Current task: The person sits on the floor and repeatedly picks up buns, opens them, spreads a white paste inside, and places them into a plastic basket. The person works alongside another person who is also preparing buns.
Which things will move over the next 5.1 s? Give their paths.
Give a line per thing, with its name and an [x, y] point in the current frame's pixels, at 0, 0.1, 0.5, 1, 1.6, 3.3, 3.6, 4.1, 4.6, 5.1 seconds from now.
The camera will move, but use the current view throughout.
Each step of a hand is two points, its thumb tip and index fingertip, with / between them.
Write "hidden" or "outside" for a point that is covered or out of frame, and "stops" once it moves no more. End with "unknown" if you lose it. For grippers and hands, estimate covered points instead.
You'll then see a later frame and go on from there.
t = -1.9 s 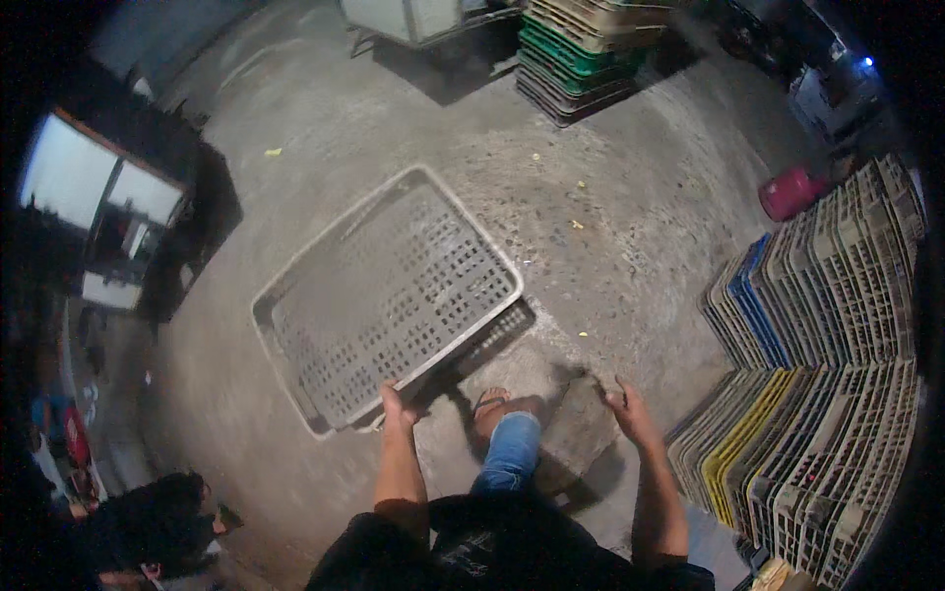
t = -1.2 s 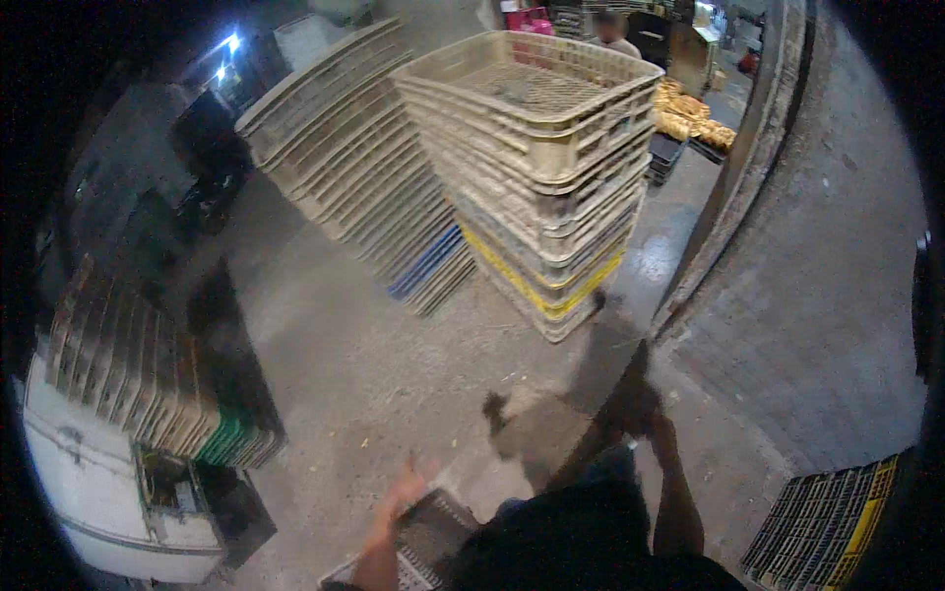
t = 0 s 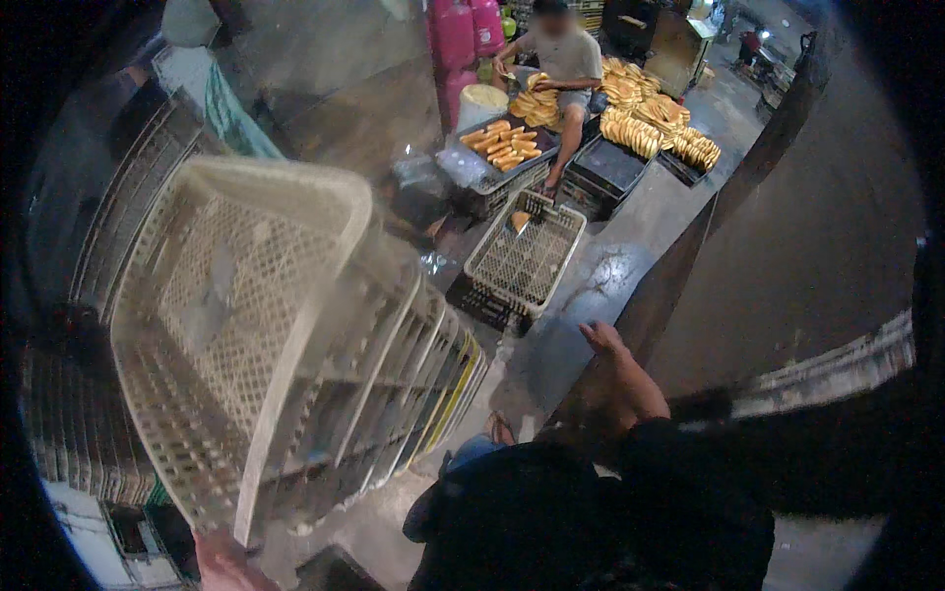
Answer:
left hand: [218, 534]/[213, 532] [190, 491]/[181, 489] [167, 194]/[150, 195] [185, 233]/[162, 238] [220, 125]/[190, 146] [446, 126]/[438, 128] [454, 175]/[445, 169] [450, 178]/[443, 175] [457, 183]/[450, 181] [464, 178]/[459, 177]
right hand: [576, 329]/[585, 333] [600, 349]/[611, 350] [549, 333]/[561, 335] [561, 247]/[570, 250] [568, 233]/[574, 241] [517, 222]/[516, 233] [488, 252]/[492, 267] [464, 252]/[468, 265] [508, 241]/[516, 243] [499, 150]/[509, 148]

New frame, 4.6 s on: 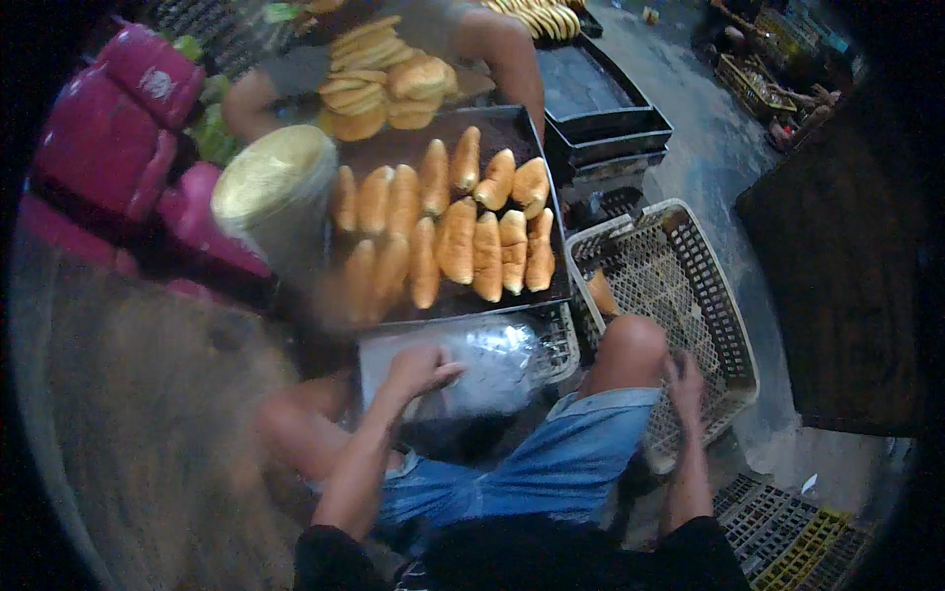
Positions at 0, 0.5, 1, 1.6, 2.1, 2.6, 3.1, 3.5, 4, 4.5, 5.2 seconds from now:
wrapped golden bun: [601, 293] [601, 293] [601, 293] [601, 293] [601, 293] [601, 293] [601, 293] [601, 293] [601, 293] [601, 293] [608, 273]
golden filled bun: [434, 177] [434, 177] [434, 177] [434, 177] [434, 177] [447, 174] [464, 180] [440, 232] [406, 251] [649, 261] [636, 269]
clear plastic bag with round sticker: hidden hidden [441, 313] [474, 251] [332, 208] [269, 275] [309, 250] [388, 238] [411, 252] [647, 259] [636, 269]
left hand: [466, 376]/[437, 381] [477, 358]/[454, 360] [450, 340]/[476, 369] [393, 243]/[425, 241] [253, 215]/[256, 215] [241, 278]/[254, 261] [241, 254]/[267, 250] [300, 247]/[311, 232] [351, 255]/[373, 230] [453, 389]/[420, 403] [447, 398]/[423, 407]
right hand: [670, 362]/[677, 347] [684, 280]/[695, 242] [497, 333]/[492, 332] [541, 295]/[536, 281] [442, 187]/[469, 183] [468, 189]/[486, 172] [513, 153]/[522, 128] [505, 188]/[518, 150] [431, 269]/[448, 201] [644, 275]/[658, 259] [607, 272]/[616, 266]

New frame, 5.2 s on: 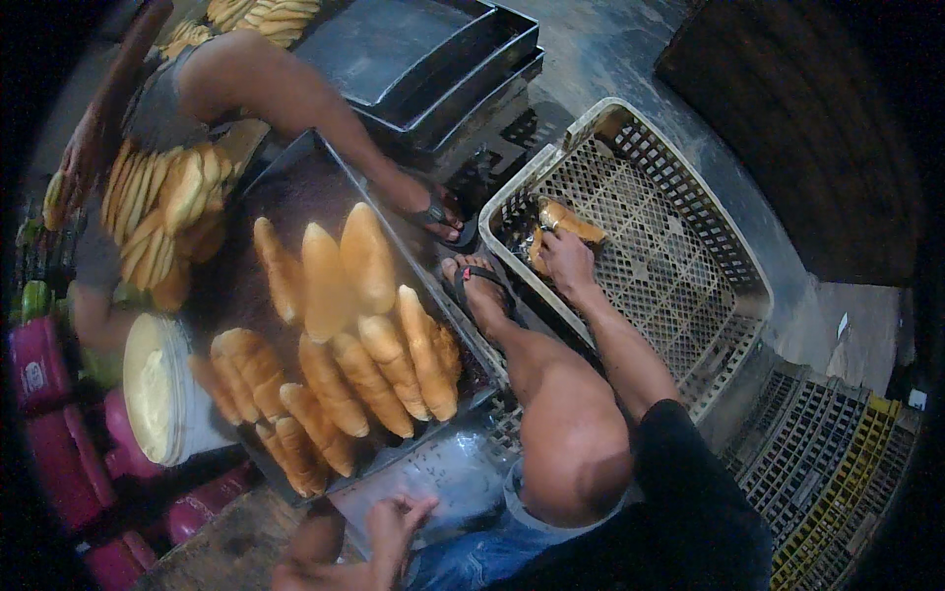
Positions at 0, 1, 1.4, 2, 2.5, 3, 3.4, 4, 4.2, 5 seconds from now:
golden filled bun: hidden hidden [243, 276] [243, 276] [243, 276] [243, 276] [278, 291] [277, 291] [261, 384] [214, 469]
clear plastic bag with round sticker: hidden hidden hidden [340, 496] [258, 447] [205, 469] [205, 467] [212, 449] [206, 443] [217, 468]
left hand: [435, 503]/[419, 517] [436, 500]/[424, 513] [444, 495]/[430, 505] [381, 532]/[366, 518] [196, 504]/[211, 480] [163, 489]/[168, 463] [188, 481]/[189, 458] [214, 484]/[219, 457] [201, 489]/[206, 461] [219, 520]/[215, 471]
right hand: [539, 246]/[547, 232] [576, 231]/[579, 209] [557, 236]/[563, 211] [386, 545]/[363, 510] [295, 538]/[300, 496] [249, 289]/[293, 261] [294, 305]/[307, 278] [265, 275]/[262, 247] [204, 383]/[183, 282] [248, 556]/[212, 528]

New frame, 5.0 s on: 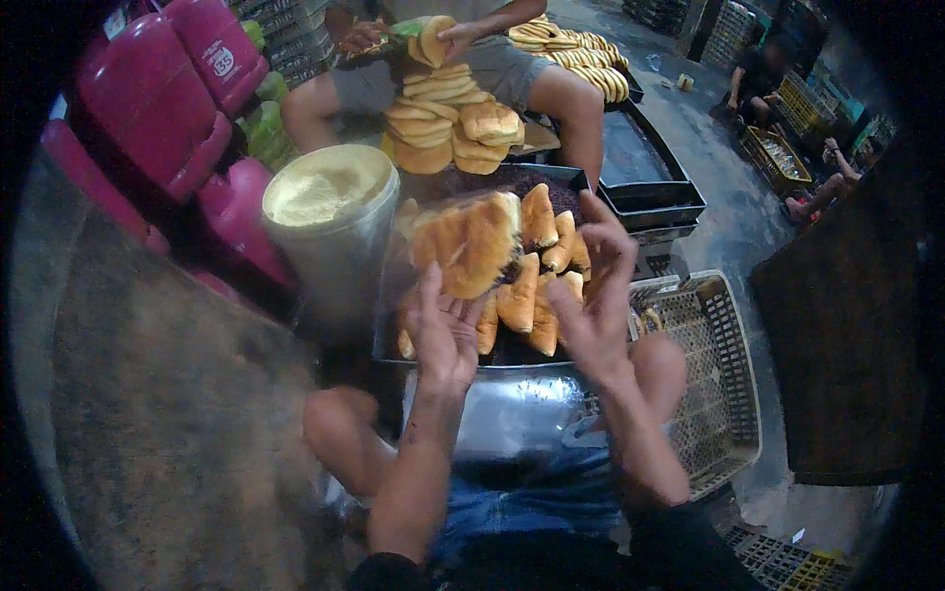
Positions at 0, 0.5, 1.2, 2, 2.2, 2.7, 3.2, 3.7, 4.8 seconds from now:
golden filled bun: [465, 244] [597, 252] [640, 293] [668, 322] stops
golden filled bun: [537, 216] [537, 216] [537, 216] [537, 216] [537, 216] [566, 226] [549, 260] [483, 263] [685, 317]
clear plastic bag with round sticker: [461, 247] [587, 253] [634, 291] [668, 322] stops
clear plastic bag with round sticker: hidden hidden hidden [502, 299] [475, 249] [404, 237] [502, 251] [479, 262] [685, 317]
left hand: [428, 268]/[441, 250] [579, 279]/[570, 265] [510, 438]/[483, 450] [440, 266]/[447, 273] [393, 230]/[407, 240] [369, 248]/[359, 241] [427, 270]/[438, 257] [443, 280]/[466, 272] [566, 416]/[548, 420]
right hand: [527, 274]/[554, 234] [622, 287]/[642, 236] [659, 297]/[652, 269] [554, 283]/[539, 297] [548, 233]/[557, 239] [601, 203]/[599, 205] [597, 223]/[596, 210] [569, 277]/[583, 247] [600, 416]/[592, 375]

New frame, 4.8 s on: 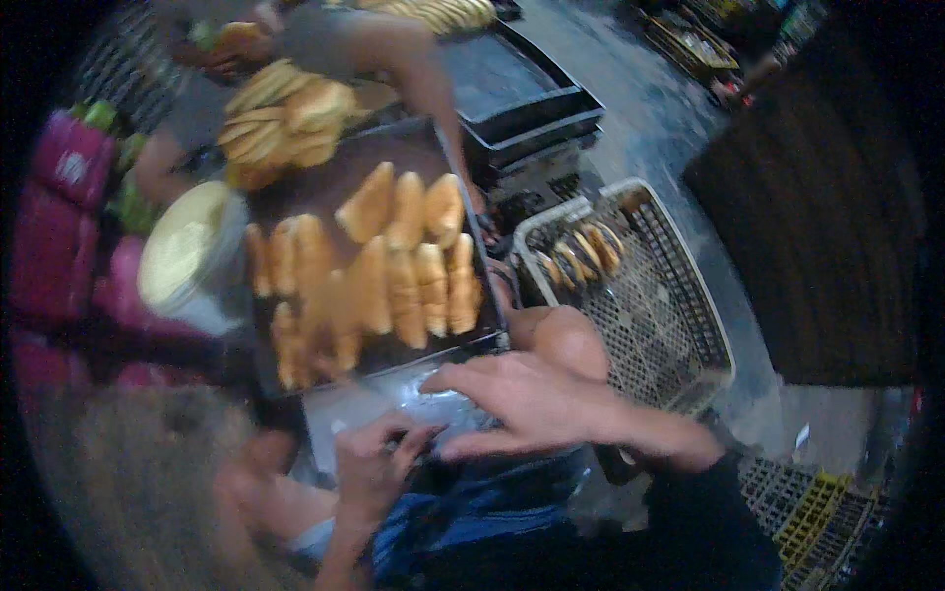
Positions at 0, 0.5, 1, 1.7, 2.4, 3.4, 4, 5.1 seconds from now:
golden filled bun: [366, 202] [366, 202] [358, 204] [387, 205] [380, 263] [383, 315] [406, 312] [347, 326]
clear plastic bag with round sticker: hidden [337, 318] [214, 279] [205, 314] [249, 314] [249, 331] [233, 350] [289, 332]
left hand: [432, 431]/[420, 434] [281, 333]/[300, 317] [159, 303]/[183, 285] [171, 341]/[184, 316] [184, 339]/[208, 311] [189, 359]/[213, 333] [190, 394]/[208, 360] [217, 402]/[230, 366]
right hand: [448, 441]/[437, 388] [402, 360]/[412, 342] [337, 189]/[380, 198] [373, 185]/[393, 175] [396, 202]/[396, 177] [404, 249]/[394, 207] [432, 248]/[418, 207] [369, 280]/[367, 238]

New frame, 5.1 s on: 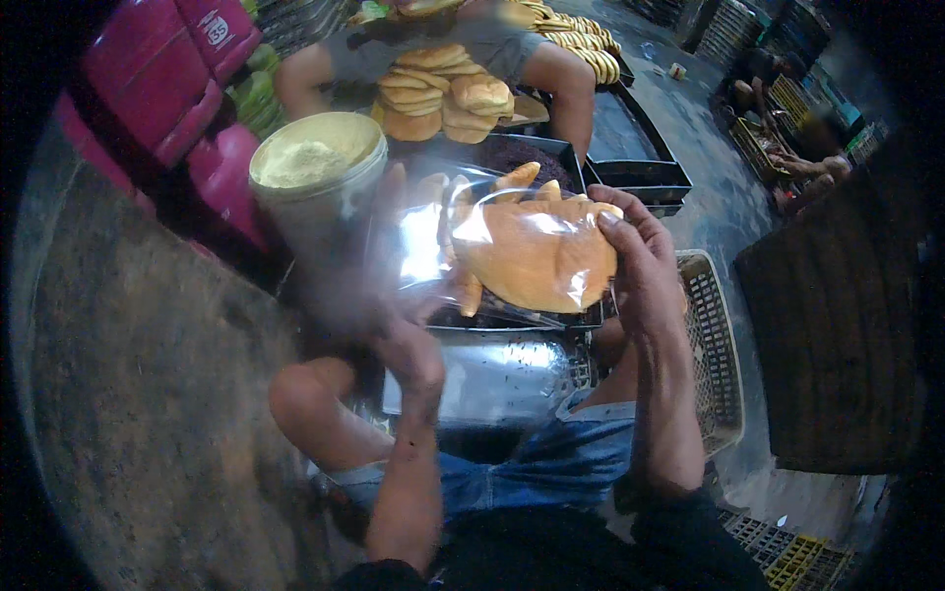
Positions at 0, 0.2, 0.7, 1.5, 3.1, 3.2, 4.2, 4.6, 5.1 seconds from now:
golden filled bun: [537, 254] [504, 237] [589, 223] [667, 308] hidden hidden hidden hidden hidden
golden filled bun: [514, 180] [514, 180] [514, 180] [514, 180] [516, 185] [512, 191] [563, 208] [488, 225] [563, 217]
clear plastic bag with round sticker: [465, 247] [494, 237] [595, 223] [666, 305] hidden hidden hidden hidden hidden
clear plastic bag with round sticker: hidden hidden hidden hidden [418, 194] [391, 193] [409, 222] [475, 224] [599, 213]
left hand: [361, 280]/[367, 261] [443, 259]/[428, 237] [538, 237]/[543, 228] [463, 411]/[437, 417] [379, 195]/[380, 204] [343, 181]/[334, 185] [344, 214]/[337, 202] [446, 223]/[444, 204] [562, 226]/[548, 212]
right hand: [600, 218]/[588, 196] [578, 231]/[580, 199] [611, 276]/[618, 226] [676, 302]/[688, 301] [534, 179]/[530, 204] [512, 162]/[528, 184] [595, 176]/[596, 160] [555, 198]/[560, 174] [609, 259]/[614, 206]

